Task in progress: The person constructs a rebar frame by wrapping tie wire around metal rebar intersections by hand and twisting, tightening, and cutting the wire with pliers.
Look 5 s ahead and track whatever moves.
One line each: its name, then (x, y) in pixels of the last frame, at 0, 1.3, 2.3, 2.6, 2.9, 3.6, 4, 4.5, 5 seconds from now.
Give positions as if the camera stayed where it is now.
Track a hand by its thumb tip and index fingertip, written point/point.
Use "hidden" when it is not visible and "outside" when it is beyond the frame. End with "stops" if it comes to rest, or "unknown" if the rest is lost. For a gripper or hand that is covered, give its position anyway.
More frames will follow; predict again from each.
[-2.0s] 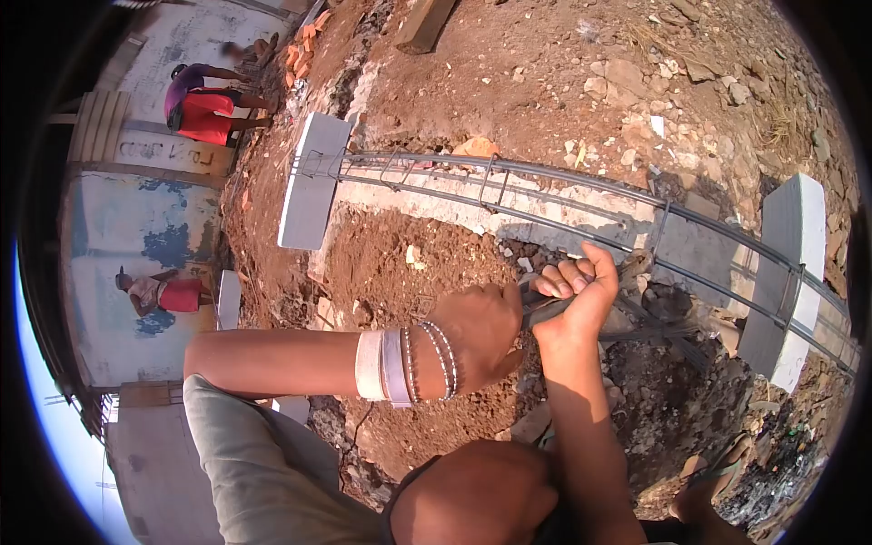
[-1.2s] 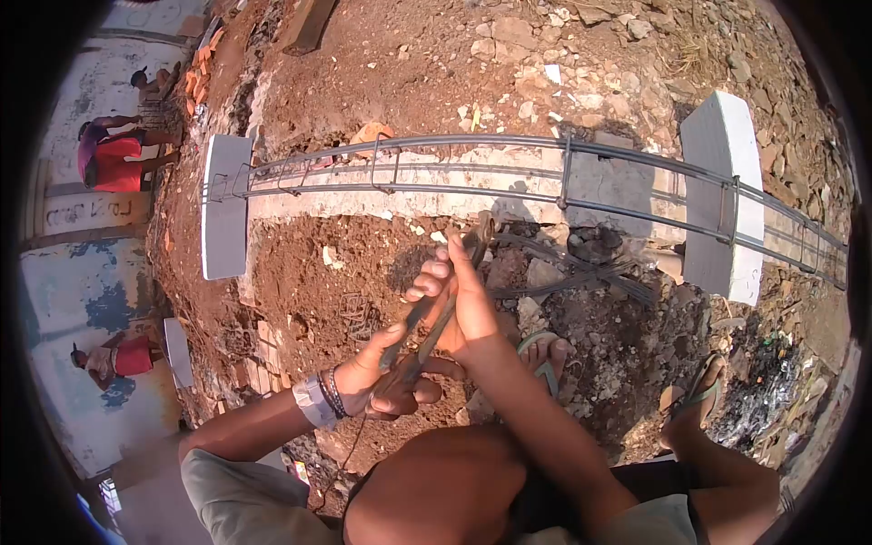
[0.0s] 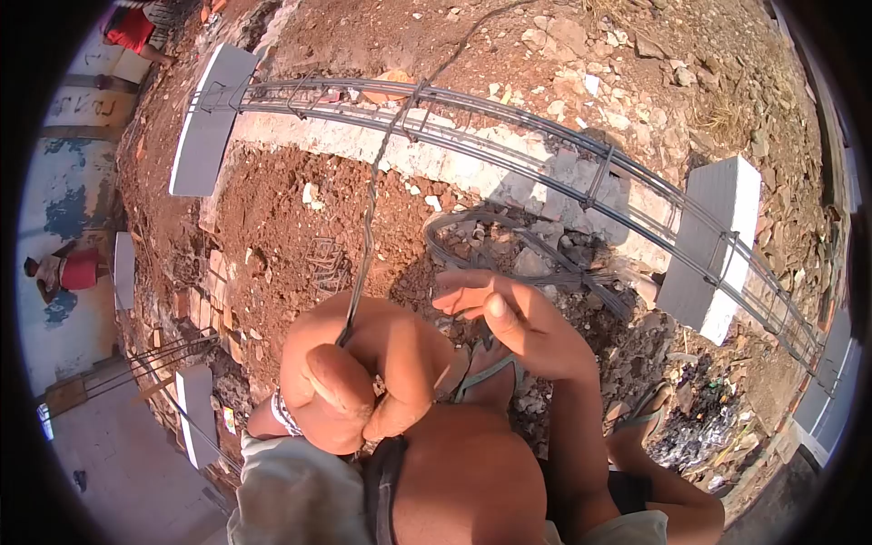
thin length of tie wire: (375, 177) (702, 231) (721, 291) (740, 179) (641, 203) (625, 184) (616, 177) (615, 144) (615, 143)
left hand: (264, 341)/(390, 420) (658, 263)/(619, 300) (630, 350)/(602, 372) (596, 344)/(586, 341) (603, 145)/(587, 124) (621, 158)/(585, 151) (629, 155)/(616, 143) (622, 150)/(619, 129) (630, 130)/(598, 141)
right hand: (493, 292)/(450, 273) (805, 143)/(788, 117) (820, 203)/(812, 185) (769, 245)/(755, 234) (669, 266)/(666, 252) (640, 226)/(635, 202) (629, 209)/(628, 207) (614, 177)/(617, 182) (625, 188)/(616, 172)

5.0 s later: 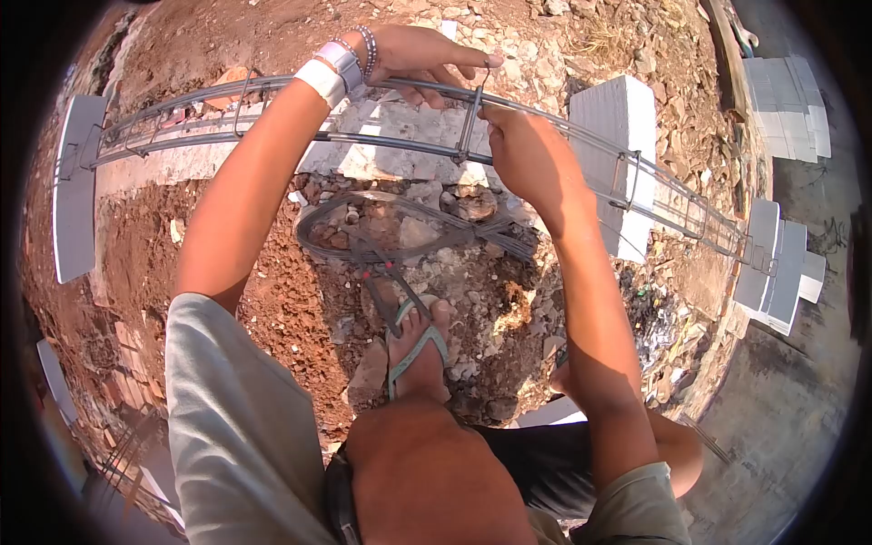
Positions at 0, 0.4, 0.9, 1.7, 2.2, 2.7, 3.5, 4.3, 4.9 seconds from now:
left hand: (500, 66)/(463, 86) (473, 107)/(434, 104) (463, 101)/(440, 94) (479, 74)/(464, 70) (481, 75)/(477, 66) (485, 74)/(489, 65) (493, 88)/(493, 77) (497, 78)/(504, 64) (494, 69)/(492, 68)
right hand: (503, 131)/(489, 116) (507, 124)/(491, 111) (497, 129)/(490, 124) (489, 124)/(488, 135) (509, 72)/(512, 73) outside (390, 332)/(371, 297) (429, 320)/(392, 301) (380, 286)/(357, 283)

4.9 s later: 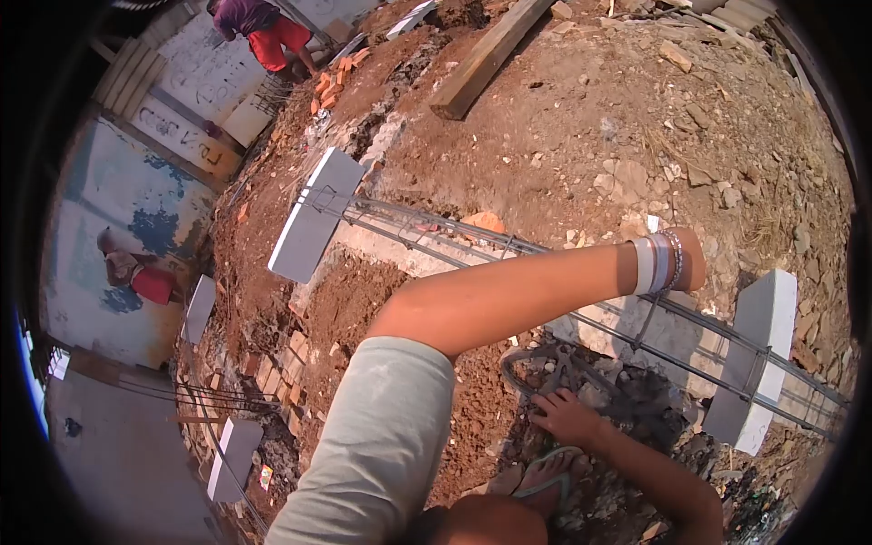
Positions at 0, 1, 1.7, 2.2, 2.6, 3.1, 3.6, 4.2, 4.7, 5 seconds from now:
metal pliers with red-marked handles: (548, 395) (548, 395) (559, 398) (562, 412) (555, 421) (666, 388) (722, 251) (695, 247) (686, 243) (688, 230)
thin length of tie wire: hidden hidden hidden hidden hidden (671, 256) (678, 241) (681, 222) (682, 224) (708, 194)
left hand: (671, 277)/(671, 275) (667, 286)/(668, 273) (660, 281)/(658, 277) (663, 260)/(689, 248) (660, 264)/(676, 226) (683, 213)/(685, 198) (691, 217)/(694, 204) (688, 216)/(690, 200) (694, 216)/(692, 199) (702, 245)/(689, 216)
right hand: (547, 423)/(531, 414) (582, 430)/(567, 415) (576, 400)/(578, 391) (568, 432)/(582, 419) (564, 453)/(568, 430) (728, 371)/(704, 367) (741, 218)/(740, 202) (707, 209)/(705, 203) (704, 165)/(690, 179) (690, 140)/(676, 162)

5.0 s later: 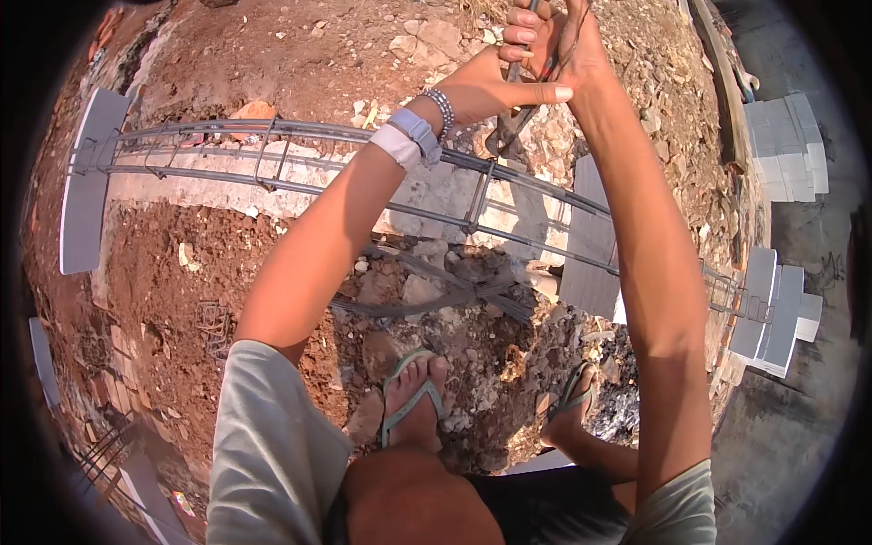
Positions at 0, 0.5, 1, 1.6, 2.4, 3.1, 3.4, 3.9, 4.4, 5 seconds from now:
metal pliers with red-marked handles: (537, 84) (562, 90) (591, 98) (603, 187) (588, 95) (602, 106) (598, 114) (585, 103) (584, 87) (585, 115)
thin length of tie wire: (570, 48) (651, 65) (739, 104) hidden hidden hidden (739, 76) (734, 84) (736, 94) (738, 108)
left hand: (562, 103)/(536, 69) (565, 99)/(548, 91) (565, 146)/(579, 145) (569, 224)/(553, 199) (582, 123)/(559, 118) (589, 126)/(567, 127) (598, 132)/(576, 104) (581, 133)/(563, 116) (578, 108)/(551, 105) (578, 141)/(570, 94)
right hand: outside/(522, 9) outside (646, 39)/(630, 33) (709, 195)/(678, 206) (612, 6)/(614, 46) (642, 12)/(639, 43) (720, 123)/(678, 102) (631, 12)/(638, 44) (593, 2)/(602, 17) (675, 36)/(640, 20)

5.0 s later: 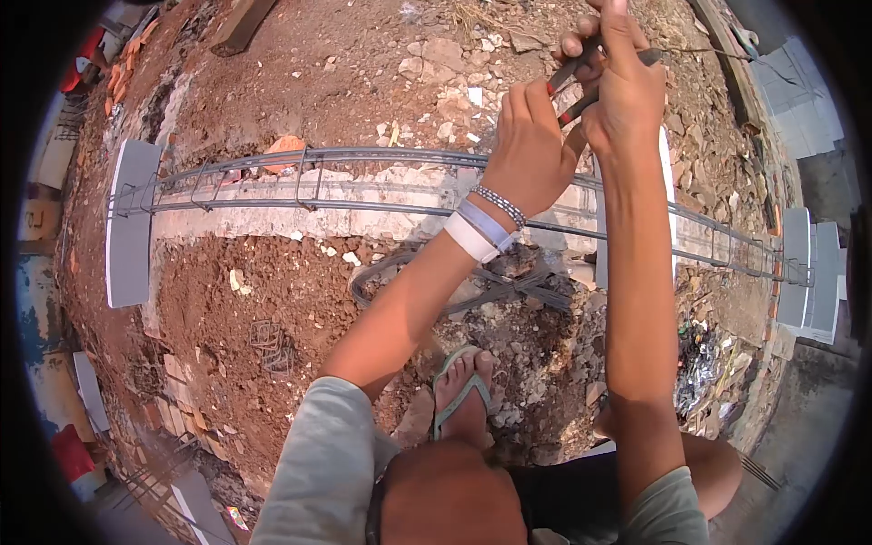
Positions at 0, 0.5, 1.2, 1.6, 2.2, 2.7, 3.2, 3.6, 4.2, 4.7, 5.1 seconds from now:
metal pliers with red-marked handles: (570, 98) (517, 156) (535, 266) (426, 274) (364, 266) stops
thin length of tie wire: (695, 52) hidden hidden (261, 217) (421, 338) (348, 283) (380, 88) (204, 152) (248, 232) (331, 191) (323, 176)
left hand: (566, 123)/(547, 82) (580, 148)/(567, 141) (464, 328)/(453, 318) (282, 317)/(299, 320) (399, 354)/(397, 349) (272, 274)/(295, 272) (227, 47)/(296, 72) (163, 104)/(200, 145) (219, 196)/(242, 219) (293, 153)/(297, 148) (290, 146)/(295, 147)
right hand: (608, 4)/outside (599, 73)/(579, 57) (527, 206)/(530, 202) (357, 226)/(352, 204) (489, 360)/(442, 336) (449, 249)/(412, 244) (494, 78)/(455, 99) (216, 190)/(254, 197) (260, 253)/(285, 270) (346, 230)/(354, 235) (341, 213)/(348, 206)

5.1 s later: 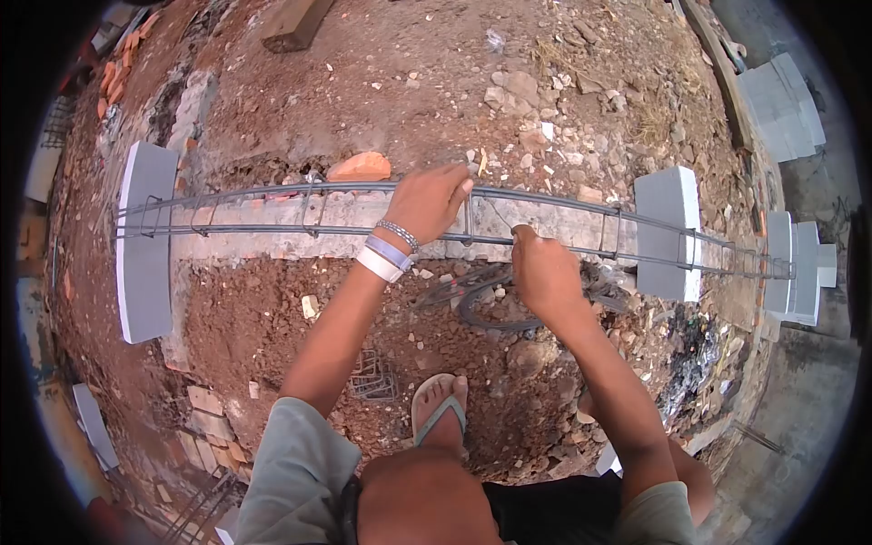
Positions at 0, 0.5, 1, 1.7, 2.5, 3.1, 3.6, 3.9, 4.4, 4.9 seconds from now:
thin length of tie wire: (497, 215) (481, 214) (478, 219) (475, 209) (471, 198) (470, 164) (468, 175) (469, 187) stops
left hand: (471, 183)/(460, 181) (479, 193)/(451, 183) (477, 241)/(452, 222) (474, 246)/(454, 216) (464, 177)/(451, 167) (464, 184)/(469, 166) (478, 173)/(454, 183) (465, 205)/(446, 190) (448, 185)/(457, 163) (445, 204)/(434, 193)
right hand: (524, 253)/(527, 246) (495, 229)/(502, 225) (492, 233)/(497, 226) (502, 218)/(503, 215) (483, 203)/(478, 207) (477, 198)/(478, 213) (477, 206)/(472, 206) (487, 210)/(479, 199) (481, 207)/(481, 213) (478, 207)/(477, 211)

